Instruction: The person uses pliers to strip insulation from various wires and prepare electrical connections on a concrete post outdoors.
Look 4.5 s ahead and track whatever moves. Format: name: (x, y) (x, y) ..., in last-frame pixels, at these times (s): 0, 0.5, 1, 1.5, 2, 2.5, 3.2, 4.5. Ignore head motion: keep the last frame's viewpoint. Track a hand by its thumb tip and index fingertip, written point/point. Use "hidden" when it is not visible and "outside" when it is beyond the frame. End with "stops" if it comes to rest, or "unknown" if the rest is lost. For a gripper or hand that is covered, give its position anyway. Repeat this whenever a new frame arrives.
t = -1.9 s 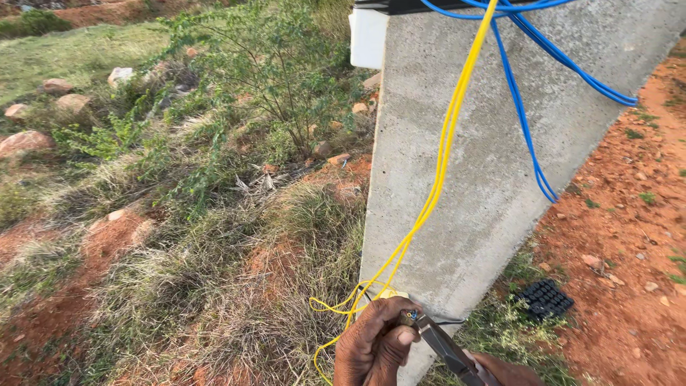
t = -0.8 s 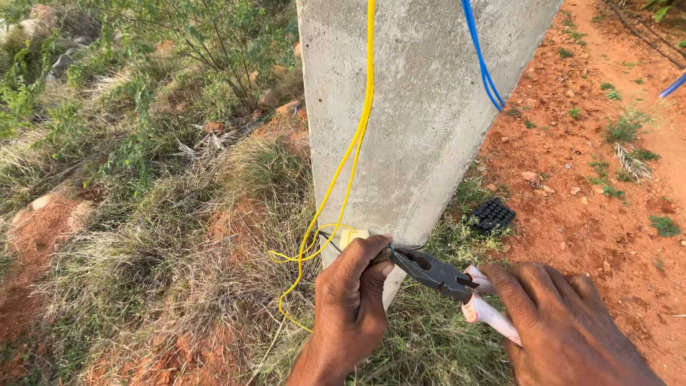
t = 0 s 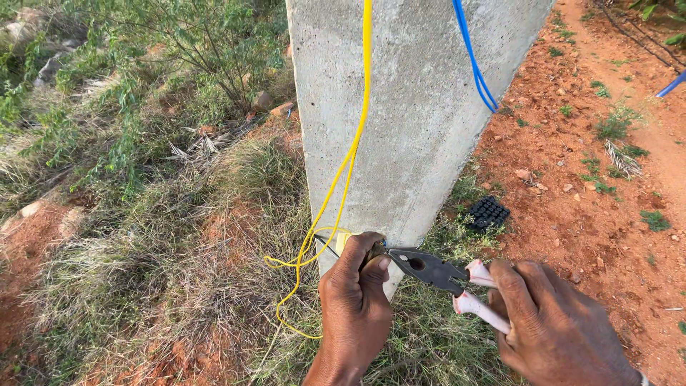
pliers with pale pink handles: (454, 280) (484, 240) (439, 290) (440, 271) (444, 267) (443, 269) (448, 279) (456, 287)
brown sheathed cable: (376, 250) (365, 257) (364, 254) (362, 253) (366, 256) (366, 258) (381, 233) (394, 235)
left hand: (377, 260)/(379, 243) (376, 253)/(387, 244) (360, 220)/(379, 229) (361, 220)/(381, 232) (368, 224)/(385, 235) (369, 225)/(386, 236) (384, 234)/(394, 246) (391, 247)/(408, 251)
right hand: (503, 327)/(498, 266) (478, 294)/(484, 248) (452, 333)/(441, 287) (474, 315)/(457, 250) (486, 308)/(480, 255) (486, 314)/(481, 261) (461, 307)/(470, 281) (456, 323)/(469, 315)

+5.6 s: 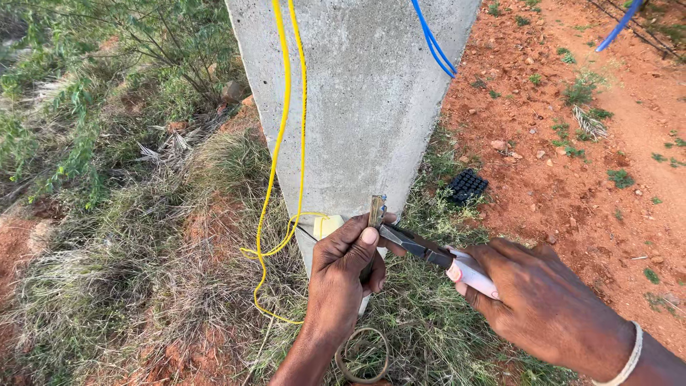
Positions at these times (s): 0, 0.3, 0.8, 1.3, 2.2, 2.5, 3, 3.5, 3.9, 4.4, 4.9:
pliers with pale pink handles: (442, 258) (443, 260) (448, 238) (449, 238) (442, 261) (444, 263) (440, 264) (442, 250) (462, 233) (449, 269) (443, 263)
brown sheathed cable: (375, 218) (378, 219) (384, 228) (382, 219) (375, 221) (378, 221) (377, 220) (385, 210) (394, 218) stops
left hand: (373, 230)/(391, 218) (370, 222)/(394, 245) (377, 220)/(385, 255) (379, 233)/(395, 224) (372, 227)/(387, 222) (376, 229)/(390, 221) (375, 227)/(392, 224) (383, 211)/(403, 232) (394, 240)/(408, 237) (390, 238)/(399, 219) (388, 239)/(395, 219)
right hand: (467, 296)/(462, 267) (457, 288)/(468, 265) (487, 244)/(480, 217) (462, 265)/(467, 222) (453, 287)/(460, 250) (456, 290)/(461, 252) (458, 295)/(466, 271) (474, 265)/(465, 233) (478, 257)/(479, 222) (443, 301)/(438, 287) (443, 293)/(453, 263)

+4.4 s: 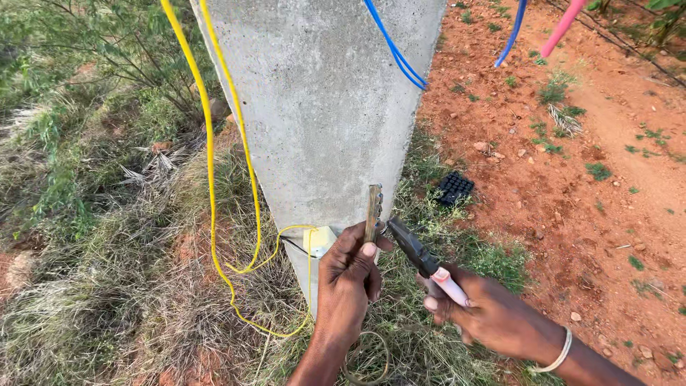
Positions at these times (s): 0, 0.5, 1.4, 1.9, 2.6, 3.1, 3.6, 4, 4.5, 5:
pliers with pale pink handles: (432, 269) (425, 264) (431, 273) (443, 235) (429, 284) (421, 285) (422, 285) (435, 244) (416, 288) (419, 293)
brown sheathed cable: (371, 225) (370, 224) (375, 228) (378, 243) (375, 237) (370, 234) (366, 234) (365, 243) (362, 239) (360, 231)
left hand: (372, 243)/(379, 224) (370, 245)/(376, 224) (362, 234)/(379, 259) (375, 229)/(392, 260) (371, 256)/(383, 254) (369, 256)/(379, 249) (358, 244)/(375, 270) (363, 256)/(377, 267) (363, 260)/(370, 243) (359, 254)/(371, 242)
right hand: (428, 302)/(423, 288) (426, 293)/(435, 264) (449, 296)/(444, 251) (482, 233)/(463, 204) (431, 309)/(433, 288) (429, 312)/(432, 277) (439, 307)/(432, 275) (463, 257)/(441, 220) (427, 335)/(417, 318) (436, 341)/(422, 299)

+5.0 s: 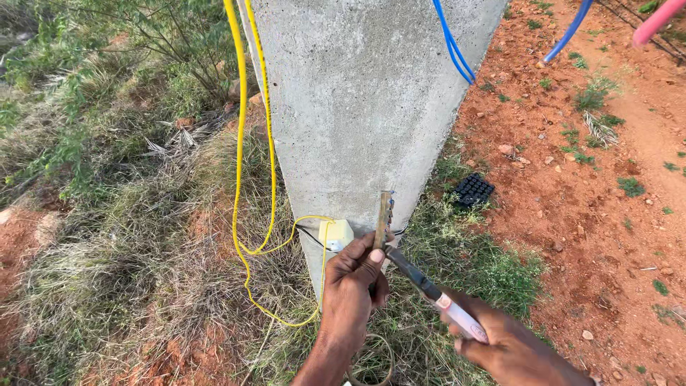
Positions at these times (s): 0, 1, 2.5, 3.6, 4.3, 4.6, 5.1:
pliers with pale pink handles: (435, 295) (424, 282) (428, 265) (421, 271) (421, 280) (448, 247) (426, 264)
brown sheathed cable: (382, 227) (372, 227) (371, 223) (364, 222) (363, 221) (394, 232) (367, 219)
left hand: (379, 250)/(392, 239) (373, 250)/(380, 233) (366, 250)/(374, 233) (362, 249)/(365, 228) (353, 235)/(370, 264) (373, 239)/(377, 272) (362, 247)/(372, 239)
right hand: (449, 345)/(437, 301) (451, 321)/(448, 278) (435, 292)/(441, 252) (440, 305)/(440, 269) (434, 308)/(435, 280) (488, 246)/(479, 220) (440, 288)/(439, 253)

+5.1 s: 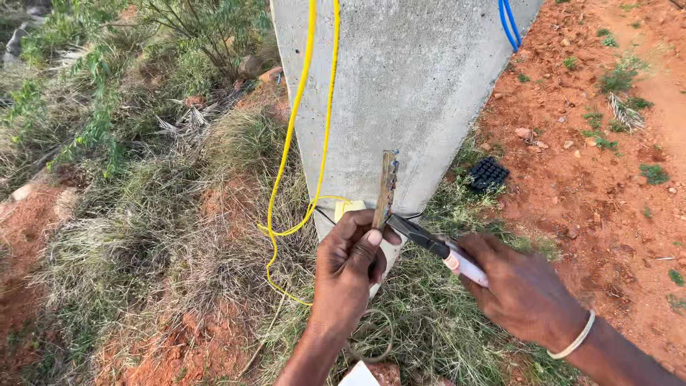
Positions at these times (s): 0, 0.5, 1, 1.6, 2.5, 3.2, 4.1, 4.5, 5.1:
pliers with pale pink handles: (442, 251) (436, 260) (426, 269) (448, 237) (437, 266) (432, 269) (441, 269) stops
left hand: (377, 232)/(387, 225) (377, 229)/(384, 217) (368, 222)/(383, 224) (375, 219)/(379, 246) (378, 230)/(391, 218) (377, 218)/(391, 242) (385, 236)/(396, 222) stops
right hand: (455, 276)/(456, 240) (447, 296)/(449, 250) (434, 299)/(445, 267) (487, 236)/(482, 211) (448, 297)/(452, 255) (444, 295)/(451, 271) (443, 300)/(452, 274) (440, 314)/(448, 277) (461, 317)/(461, 271)

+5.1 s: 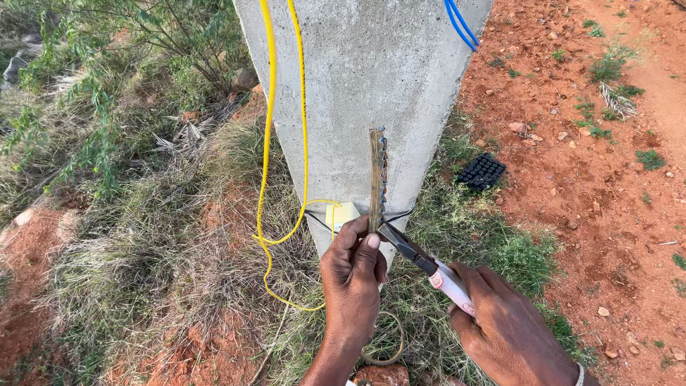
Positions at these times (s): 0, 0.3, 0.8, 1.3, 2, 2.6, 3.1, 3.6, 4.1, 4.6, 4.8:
pliers with pale pink handles: (431, 268) (430, 271) (432, 268) (463, 234) (444, 265) (438, 275) (432, 280) (440, 262) (443, 240) (425, 264) (427, 270)
brown sheathed cable: (376, 202) (374, 201) (377, 201) (401, 204) (387, 204) (384, 206) (381, 206) (386, 201) (377, 208) (372, 197) (375, 199)
left hand: (376, 235)/(381, 221) (376, 236)/(381, 221) (368, 222)/(382, 248) (393, 240)/(407, 241) (391, 243)/(399, 232) (392, 244)/(395, 236) (388, 245)/(393, 234) (374, 231)/(396, 260) (369, 245)/(382, 235) (368, 237)/(375, 218) (371, 238)/(378, 221)
right hand: (455, 311)/(454, 265) (454, 313)/(453, 268) (447, 296)/(449, 258) (484, 257)/(480, 216) (454, 296)/(463, 248) (455, 307)/(455, 269) (452, 316)/(448, 283) (454, 276)/(451, 255) (457, 262)/(459, 226) (429, 288)/(432, 246) (432, 295)/(440, 249)

